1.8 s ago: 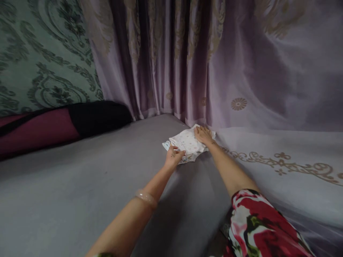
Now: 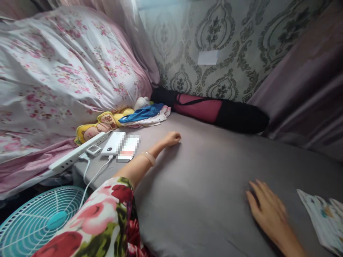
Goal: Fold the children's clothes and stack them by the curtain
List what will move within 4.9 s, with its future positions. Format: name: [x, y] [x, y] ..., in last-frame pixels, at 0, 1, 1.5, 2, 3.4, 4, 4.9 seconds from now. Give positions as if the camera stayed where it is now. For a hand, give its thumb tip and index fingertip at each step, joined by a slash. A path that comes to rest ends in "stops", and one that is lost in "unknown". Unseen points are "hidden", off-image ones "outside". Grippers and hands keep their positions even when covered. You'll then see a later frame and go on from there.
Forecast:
blue Pepsi T-shirt: [141, 114] [143, 110] [144, 108] [168, 105] [259, 175] [236, 194] [240, 194]
right hand: [252, 196]/[253, 179] [236, 195]/[237, 183] [236, 194]/[238, 183] [236, 193]/[236, 183] [282, 145]/[269, 152] [255, 168]/[251, 166] [263, 170]/[259, 171]

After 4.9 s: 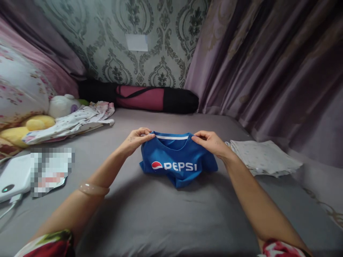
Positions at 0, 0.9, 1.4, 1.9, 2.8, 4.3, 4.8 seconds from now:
blue Pepsi T-shirt: [176, 163] [161, 127] [159, 122] [165, 110] [165, 108] [162, 169] [164, 163]
left hand: [155, 135]/[150, 138] [112, 60]/[112, 59] [124, 59]/[121, 61] [131, 52]/[127, 56] [132, 51]/[134, 53] [146, 128]/[147, 130] [152, 122]/[151, 125]
right hand: [192, 137]/[192, 139] [213, 81]/[209, 86] [197, 86]/[199, 86] [201, 66]/[205, 67] [208, 61]/[203, 63] [183, 130]/[183, 132] [183, 127]/[182, 129]

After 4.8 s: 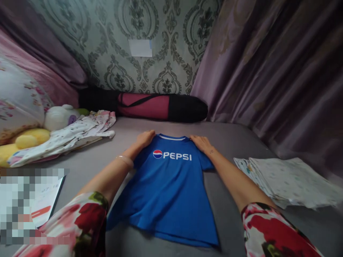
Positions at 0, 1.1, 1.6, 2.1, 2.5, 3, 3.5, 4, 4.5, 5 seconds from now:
left hand: [155, 135]/[155, 137] [172, 141]/[174, 138] [193, 151]/[189, 142] [193, 150]/[189, 141] [192, 151]/[188, 141] [153, 168]/[154, 155] [117, 212]/[114, 200] [118, 230]/[121, 201] [105, 222]/[109, 210] [113, 231]/[114, 216]
right hand: [190, 140]/[189, 141] [198, 138]/[201, 145] [205, 140]/[205, 146] [206, 143]/[205, 142] [206, 147]/[207, 146] [213, 171]/[211, 168] [210, 234]/[205, 223] [212, 225]/[205, 218] [225, 230]/[214, 215] [228, 235]/[216, 223]

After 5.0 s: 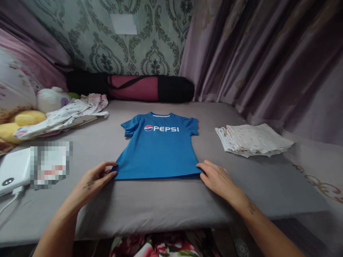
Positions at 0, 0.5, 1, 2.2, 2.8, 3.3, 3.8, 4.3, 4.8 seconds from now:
blue Pepsi T-shirt: [160, 146] [161, 146] [161, 145] [161, 145] [161, 145] [161, 145] [163, 152] stops
left hand: [119, 172]/[118, 168] [122, 163]/[118, 170] [121, 170]/[110, 176] [156, 150]/[152, 150] [151, 168]/[158, 157] [121, 138]/[123, 142] [130, 124]/[125, 126] [120, 114]/[122, 113] [123, 117]/[117, 117]
right hand: [204, 172]/[197, 168] [205, 171]/[203, 171] [207, 174]/[205, 178] [177, 142]/[177, 136] [174, 166]/[165, 168] [168, 170]/[162, 170] [146, 121]/[143, 121] [137, 119]/[142, 114] [137, 120]/[141, 115]

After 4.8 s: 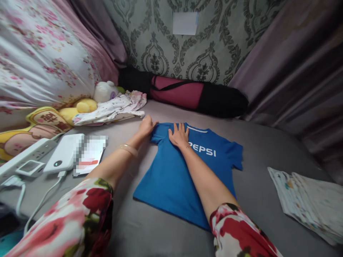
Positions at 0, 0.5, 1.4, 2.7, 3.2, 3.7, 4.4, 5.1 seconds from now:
left hand: [157, 122]/[152, 120] [157, 132]/[155, 131] [156, 130]/[154, 126] [214, 134]/[217, 134] [219, 135]/[217, 136] [220, 135]/[217, 133] [187, 133]/[184, 125] [189, 136]/[185, 126]
right hand: [171, 129]/[175, 123] [161, 144]/[165, 135] [140, 205]/[144, 180] [238, 145]/[237, 146] [242, 143]/[242, 142] [246, 148]/[245, 148] [218, 143]/[219, 137] [206, 138]/[209, 131]

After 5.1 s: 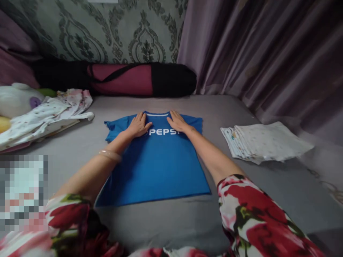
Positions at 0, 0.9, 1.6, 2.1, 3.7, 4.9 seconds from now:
blue Pepsi T-shirt: [156, 153] [156, 153] [156, 153] [156, 153] [156, 155] [147, 158]
left hand: [151, 124]/[145, 115] [146, 189]/[148, 170] [128, 179]/[127, 161] [140, 157]/[138, 155] [171, 107]/[171, 109] [178, 172]/[181, 163]
right hand: [167, 121]/[169, 113] [175, 189]/[168, 169] [189, 194]/[185, 174] [208, 188]/[203, 177] [196, 192]/[189, 180] [179, 133]/[175, 127]

